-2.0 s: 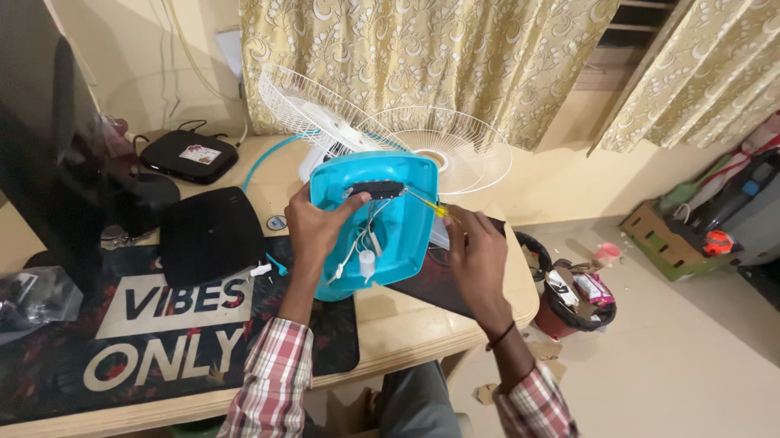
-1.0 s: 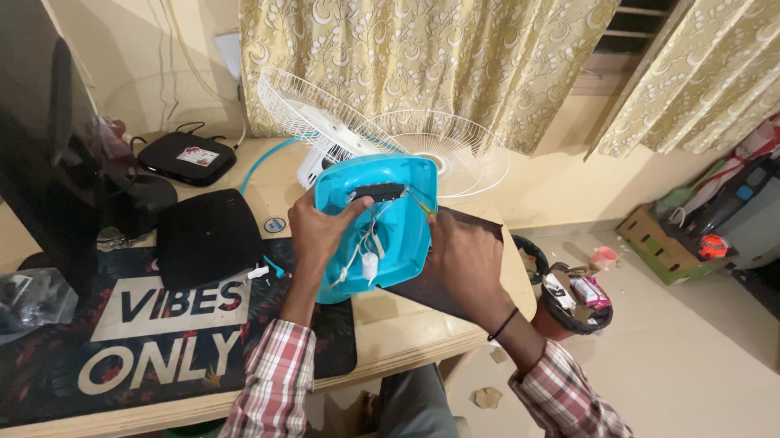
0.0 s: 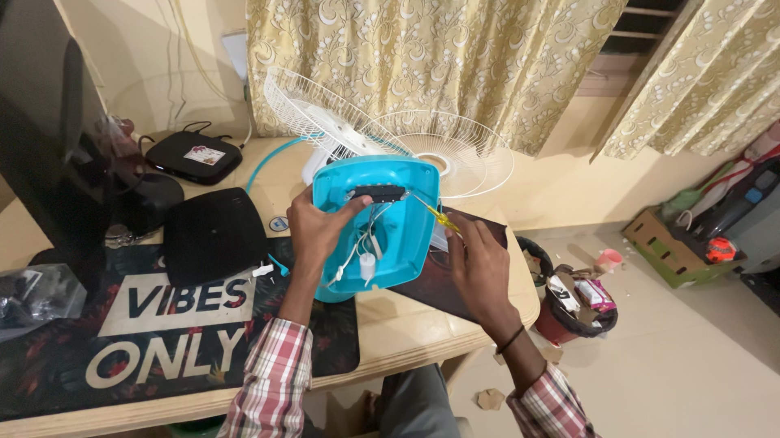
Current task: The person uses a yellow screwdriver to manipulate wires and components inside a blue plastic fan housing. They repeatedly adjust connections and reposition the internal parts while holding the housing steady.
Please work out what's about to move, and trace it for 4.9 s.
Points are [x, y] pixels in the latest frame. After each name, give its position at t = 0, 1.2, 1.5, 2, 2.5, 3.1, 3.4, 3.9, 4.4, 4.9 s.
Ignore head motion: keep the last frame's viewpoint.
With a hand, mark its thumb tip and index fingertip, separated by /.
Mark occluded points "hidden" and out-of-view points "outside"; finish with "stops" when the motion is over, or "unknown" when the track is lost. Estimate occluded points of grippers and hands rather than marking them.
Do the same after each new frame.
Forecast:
yellow screwdriver: [441, 218] [434, 212] [430, 212] [437, 214] [440, 218] [433, 211] [429, 211] [430, 215] [431, 229] [478, 235]
right hand: [449, 234]/[449, 215] [459, 237]/[442, 205] [448, 236]/[438, 203] [442, 216]/[440, 214] [447, 225]/[447, 217] [446, 227]/[444, 204] [437, 223]/[447, 230] [438, 217]/[440, 231] [444, 228]/[425, 245] [485, 254]/[468, 247]

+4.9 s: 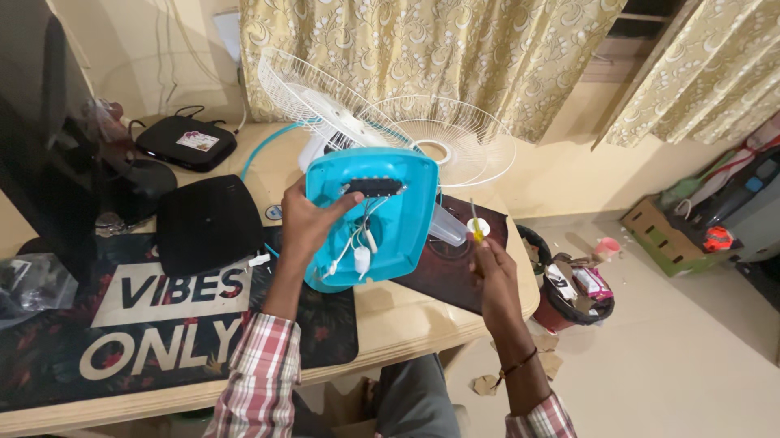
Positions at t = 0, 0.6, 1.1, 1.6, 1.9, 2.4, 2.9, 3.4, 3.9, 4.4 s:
yellow screwdriver: [477, 229] [456, 258] [449, 263] stops
small metal screw: hidden hidden hidden hidden hidden hidden hidden [445, 212] [359, 202] [354, 209]
left hand: [360, 196]/[342, 176] [356, 202]/[335, 182] [353, 205]/[333, 184] [353, 206]/[333, 187] [349, 204]/[330, 184] [354, 207]/[333, 189] stops
right hand: [483, 247]/[466, 239] [464, 270]/[466, 263] [459, 267]/[467, 265] [475, 231]/[477, 224] [459, 235]/[459, 231] [453, 211]/[446, 202] [449, 215]/[444, 210] [448, 219]/[449, 216] [362, 207]/[363, 199] [356, 212]/[356, 202]

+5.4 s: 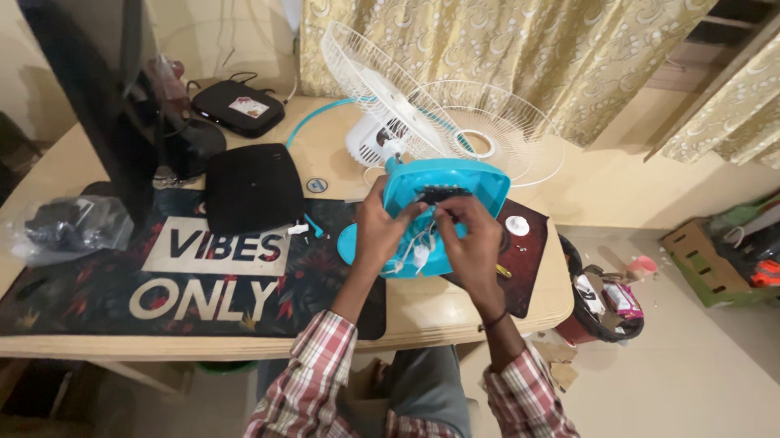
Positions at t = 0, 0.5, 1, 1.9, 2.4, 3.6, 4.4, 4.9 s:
table fan with blue plastic base housing: [441, 215] [426, 214] [422, 228] [426, 225] [425, 225] [417, 231] stops
left hand: [426, 206]/[407, 182] [408, 202]/[387, 180] [403, 220]/[385, 200] [411, 218]/[392, 201] [408, 216]/[392, 201] [348, 242]/[327, 225] [308, 242]/[305, 239] [368, 249]/[361, 239]
right hand: [438, 211]/[442, 205] [475, 237]/[472, 231] [500, 249]/[498, 240] [517, 217]/[520, 212] [506, 213]/[501, 209] [414, 216]/[445, 180] [416, 211]/[442, 176] [422, 205]/[436, 174]

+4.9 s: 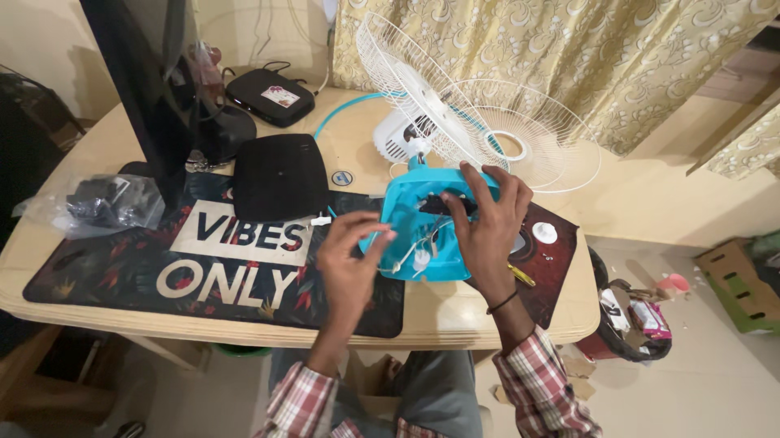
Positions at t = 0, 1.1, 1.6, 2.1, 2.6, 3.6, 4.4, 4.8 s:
table fan with blue plastic base housing: [440, 221] [447, 224] [444, 223] [446, 223] [452, 219] [474, 186] stops
small metal screw: [390, 230] [434, 222] [434, 235] [458, 239] [480, 232] [467, 166] [458, 157] [457, 157]
left hand: [390, 237]/[384, 228] [432, 231]/[426, 222] [434, 239]/[429, 234] [427, 224]/[399, 182] [436, 211]/[413, 183] [450, 159]/[432, 126] stops
right hand: [447, 197]/[463, 166] [434, 240]/[436, 220] [442, 242]/[444, 233] [465, 241]/[465, 239] [485, 238]/[479, 231] [477, 173]/[474, 164] [465, 160]/[462, 155] [462, 163]/[464, 152]

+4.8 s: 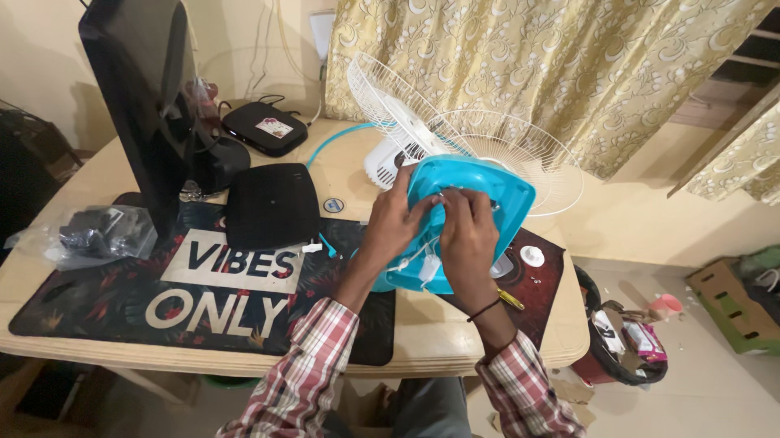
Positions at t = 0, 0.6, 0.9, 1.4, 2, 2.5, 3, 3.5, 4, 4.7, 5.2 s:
yellow screwdriver: [509, 298] [509, 298] [509, 298] [509, 298] [509, 298] [509, 298] [501, 290] [551, 282] [493, 245] [469, 236] [466, 231]
right hand: [445, 201]/[446, 190] [443, 203]/[446, 196] [440, 199]/[453, 195] [435, 197]/[447, 200] [432, 207]/[462, 196] [537, 263]/[542, 268] [506, 296]/[514, 292] [557, 291]/[565, 283] [500, 267]/[507, 249] [478, 258]/[482, 237] [476, 255]/[479, 233]

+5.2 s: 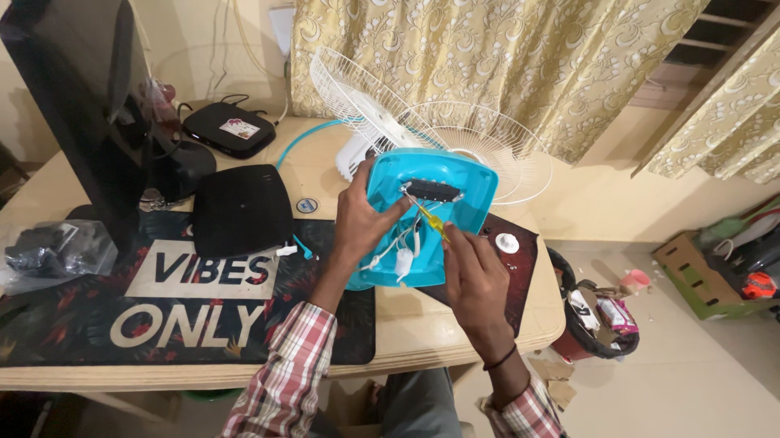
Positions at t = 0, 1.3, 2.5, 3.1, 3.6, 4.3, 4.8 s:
right hand: [447, 244]/[448, 222] [440, 246]/[454, 234] [430, 244]/[445, 238] [439, 241]/[463, 226] [431, 247]/[450, 247] [433, 247]/[443, 229] [426, 246]/[441, 236]

